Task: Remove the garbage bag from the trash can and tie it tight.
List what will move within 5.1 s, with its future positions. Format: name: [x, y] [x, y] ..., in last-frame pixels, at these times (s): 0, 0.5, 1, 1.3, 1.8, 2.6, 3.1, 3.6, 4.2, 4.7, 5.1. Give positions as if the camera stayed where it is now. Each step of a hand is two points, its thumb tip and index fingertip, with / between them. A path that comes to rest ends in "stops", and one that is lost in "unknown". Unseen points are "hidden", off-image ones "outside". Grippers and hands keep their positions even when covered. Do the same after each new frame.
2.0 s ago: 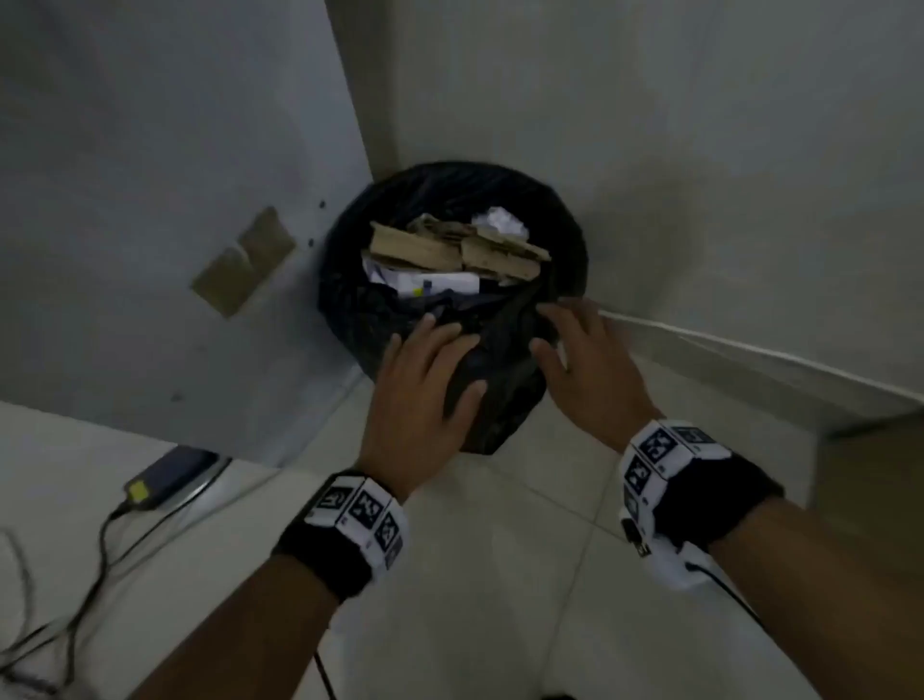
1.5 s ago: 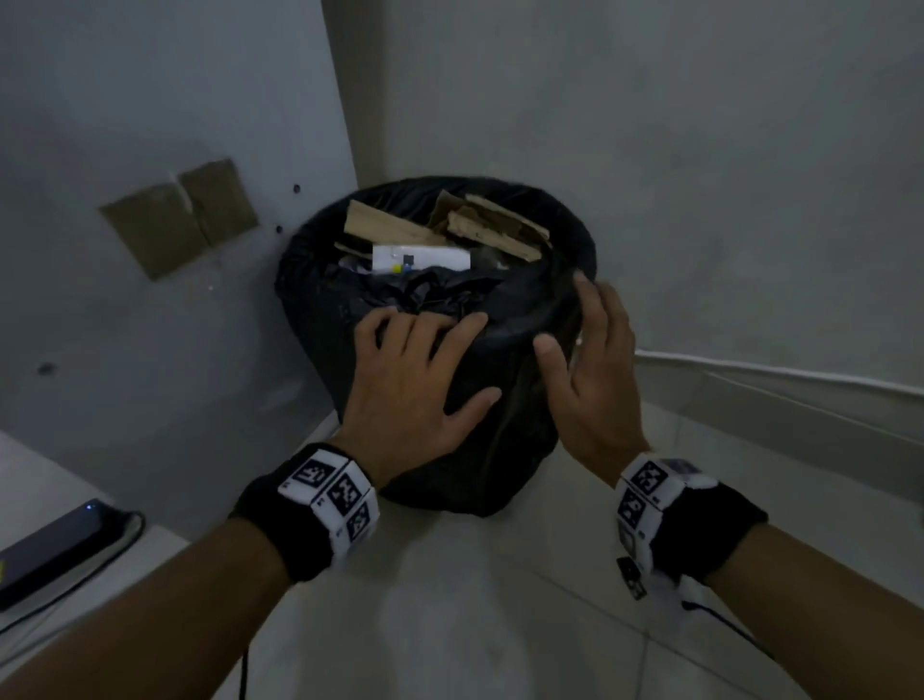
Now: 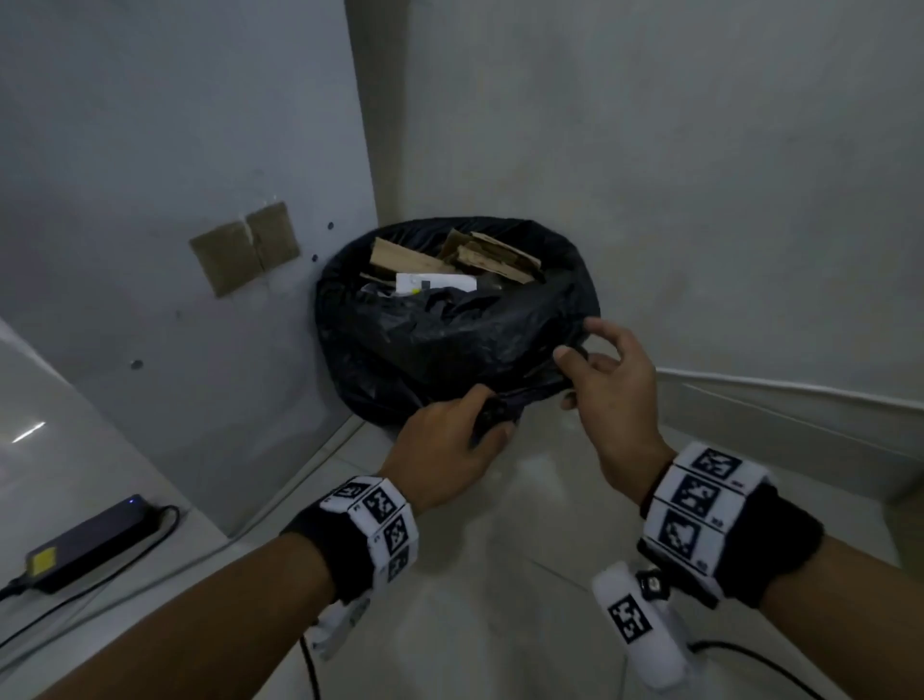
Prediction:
black garbage bag with red drawstring: [456, 318] [451, 300] [457, 315] [452, 311] [445, 313] [448, 311] [450, 323] [434, 337] [414, 329] [429, 330] [418, 335]
left hand: [514, 423]/[499, 402] [431, 362]/[427, 341] [424, 317]/[440, 295] [495, 353]/[484, 341] [470, 328]/[451, 361] [527, 348]/[507, 324] [520, 355]/[482, 397] [399, 311]/[394, 372] [467, 331]/[460, 334] [520, 368]/[503, 365] [380, 341]/[381, 376]
right hand: [561, 344]/[578, 320] [490, 335]/[500, 338] [569, 307]/[586, 327] [581, 323]/[538, 380] [573, 264]/[561, 304] [626, 323]/[620, 337] [624, 323]/[625, 319] [531, 326]/[533, 350] [583, 303]/[591, 297] [625, 299]/[625, 287] [500, 323]/[492, 338]

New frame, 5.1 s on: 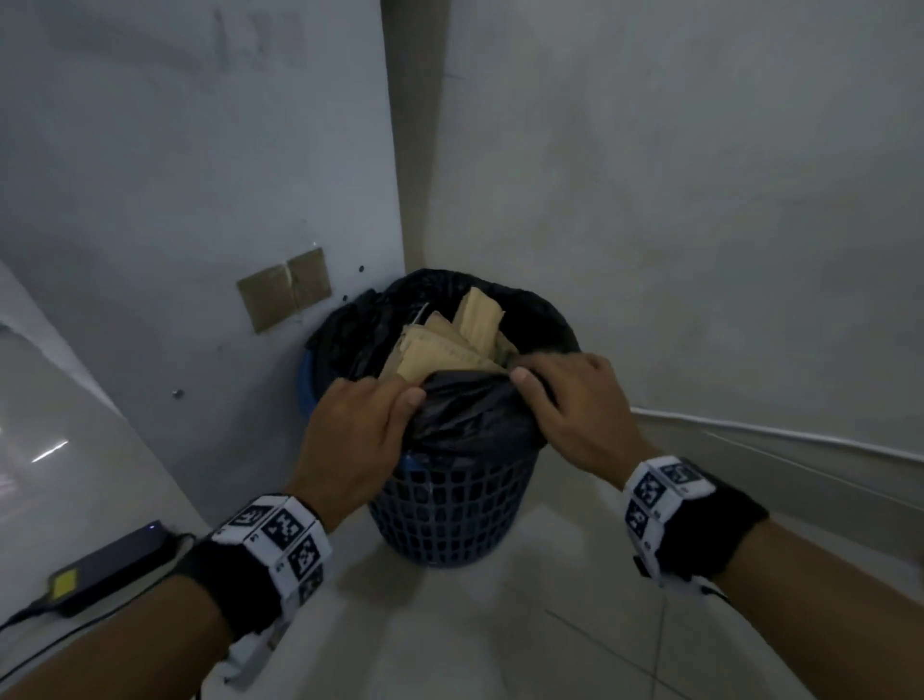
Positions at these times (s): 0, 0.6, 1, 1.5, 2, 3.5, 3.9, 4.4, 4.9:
black garbage bag with red drawstring: [445, 375] [431, 376] [446, 374] [441, 368] [419, 365] [443, 365] [451, 365] [444, 356] [442, 356]
left hand: [412, 381]/[409, 414] [527, 384]/[521, 368] [542, 404]/[520, 408] [441, 362]/[428, 391] [499, 362]/[501, 354] [523, 397]/[507, 373] [502, 407]/[458, 449] [428, 390]/[433, 373] [514, 406]/[511, 386]
right hand: [523, 367]/[514, 380] [578, 353]/[581, 370] [598, 362]/[582, 378] [542, 363]/[532, 378] [560, 361]/[555, 342] [592, 361]/[604, 341] [595, 388]/[579, 409] [535, 357]/[525, 376] [533, 398]/[538, 400]

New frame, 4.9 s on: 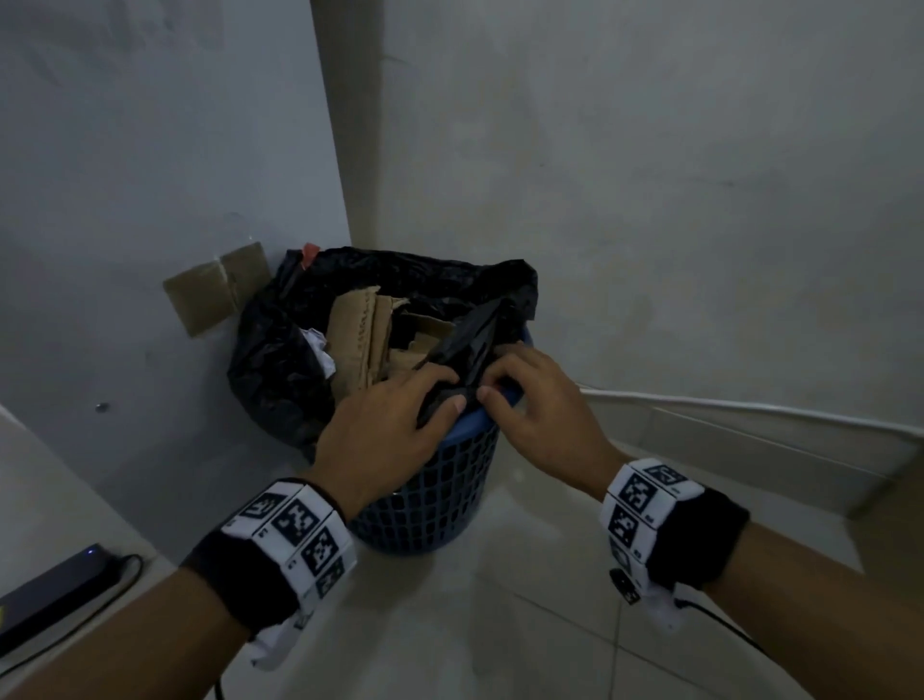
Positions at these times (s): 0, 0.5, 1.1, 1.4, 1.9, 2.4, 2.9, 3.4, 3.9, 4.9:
black garbage bag with red drawstring: [387, 349] [364, 371] [361, 358] [357, 366] [364, 377] [379, 403] [359, 407] [359, 413] [322, 409] [347, 414]
left hand: [463, 396]/[459, 375] [551, 359]/[533, 326] [599, 311]/[568, 321] [587, 336]/[562, 363] [520, 338]/[486, 347] [427, 287]/[439, 289] [261, 329]/[238, 309] [236, 337]/[219, 353] [193, 270]/[194, 278] [107, 230]/[124, 275]
right hand: [481, 386]/[488, 389] [564, 330]/[565, 341] [636, 278]/[635, 262] [636, 290]/[632, 266] [577, 291]/[610, 307] [587, 298]/[596, 326] [389, 331]/[382, 333] [436, 367]/[450, 370] [229, 304]/[253, 269] [299, 334]/[324, 350]

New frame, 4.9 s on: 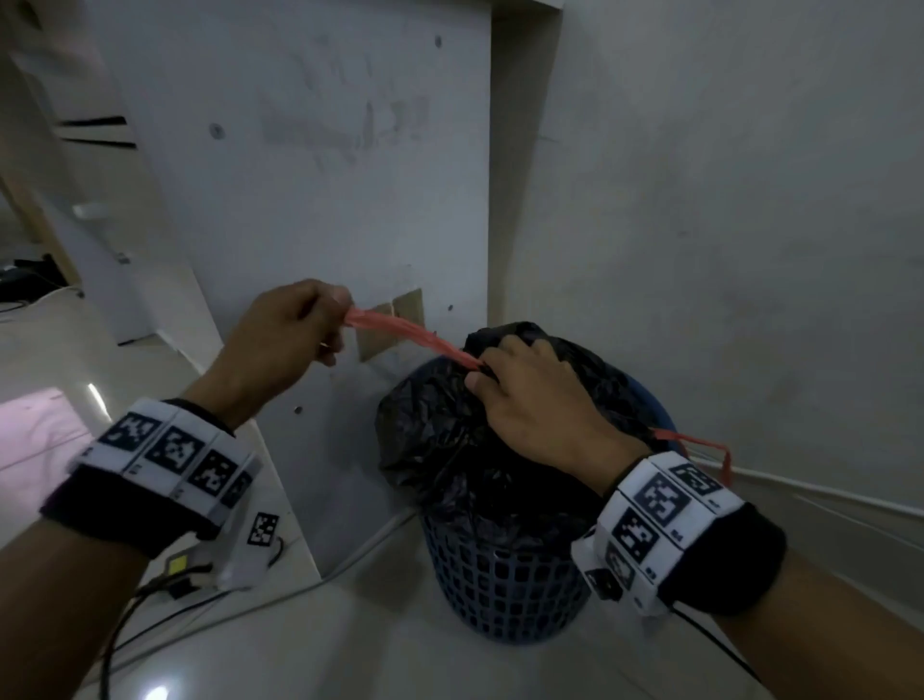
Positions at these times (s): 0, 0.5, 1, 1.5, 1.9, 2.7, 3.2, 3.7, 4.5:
black garbage bag with red drawstring: [498, 447] [502, 454] [508, 446] [515, 439] [552, 434] [562, 441] [552, 451] [548, 449] [538, 464]
left hand: [351, 281]/[353, 314] [491, 306]/[510, 311] [416, 282]/[434, 292] [426, 285]/[454, 294] [562, 294]/[588, 297] [658, 396]/[693, 428] [649, 358]/[657, 386] [593, 341]/[603, 361] [601, 401]/[594, 414]
right hand: [466, 373]/[482, 389] [463, 346]/[460, 374] [494, 390]/[513, 405] [535, 401]/[526, 369] [650, 410]/[637, 414] [686, 342]/[669, 358] [649, 342]/[663, 324] [574, 381]/[593, 388] [596, 376]/[590, 396]

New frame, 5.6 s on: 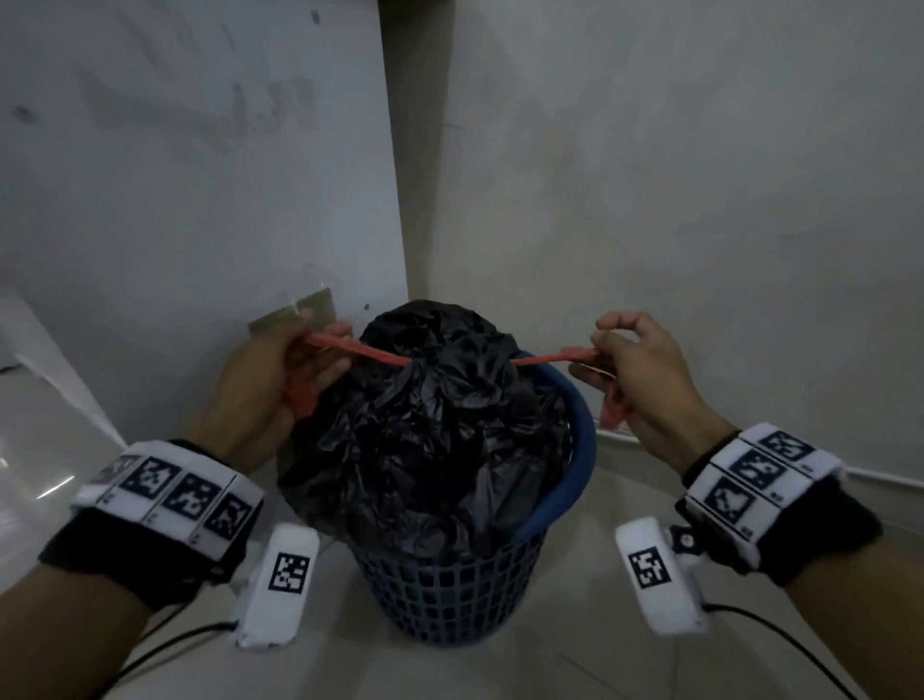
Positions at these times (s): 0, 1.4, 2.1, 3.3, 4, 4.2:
black garbage bag with red drawstring: [430, 436] [458, 436] [448, 440] [439, 441] stops
left hand: [308, 318]/[322, 322] [515, 349]/[529, 367] [468, 302]/[492, 310] [466, 359]/[467, 367] [396, 365]/[375, 406] [404, 357]/[390, 379]
right hand: [599, 336]/[602, 329] [485, 294]/[493, 253] [472, 317]/[463, 326] [474, 347]/[465, 362] [560, 361]/[582, 343] [563, 333]/[565, 331]

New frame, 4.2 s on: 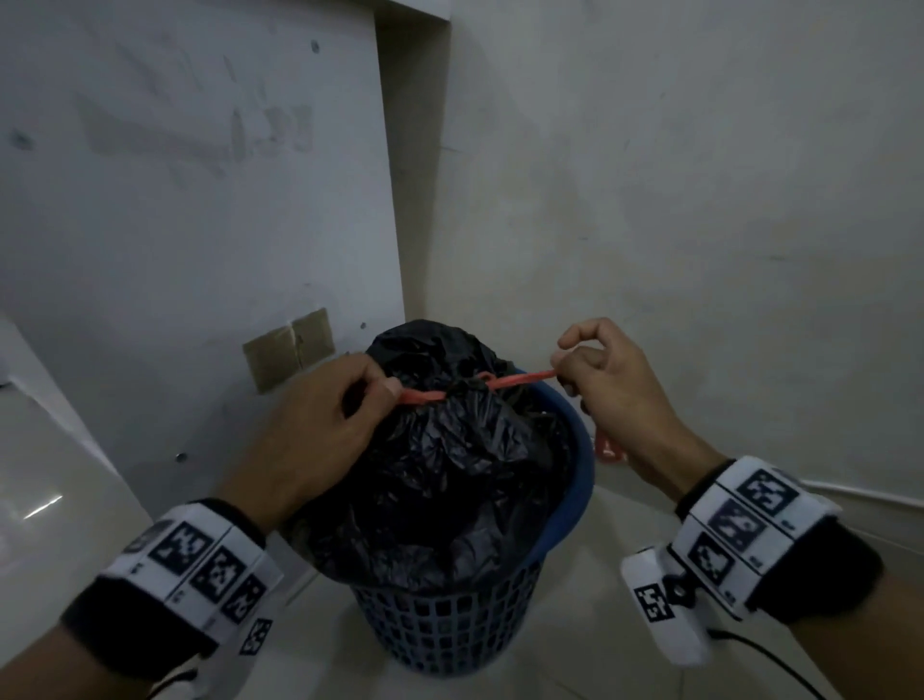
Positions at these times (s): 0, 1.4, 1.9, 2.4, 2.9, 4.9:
black garbage bag with red drawstring: [436, 462] [428, 463] [436, 468] [416, 466] [398, 469] [426, 335]
left hand: [400, 379]/[385, 401] [421, 370]/[439, 415] [446, 399]/[426, 427] [409, 396]/[394, 439] [330, 419]/[346, 398] [330, 483]/[336, 511]
right hand: [559, 354]/[562, 352] [430, 479]/[431, 418] [465, 391]/[467, 402] [401, 510]/[410, 403] [397, 488]/[428, 394] [463, 318]/[459, 317]

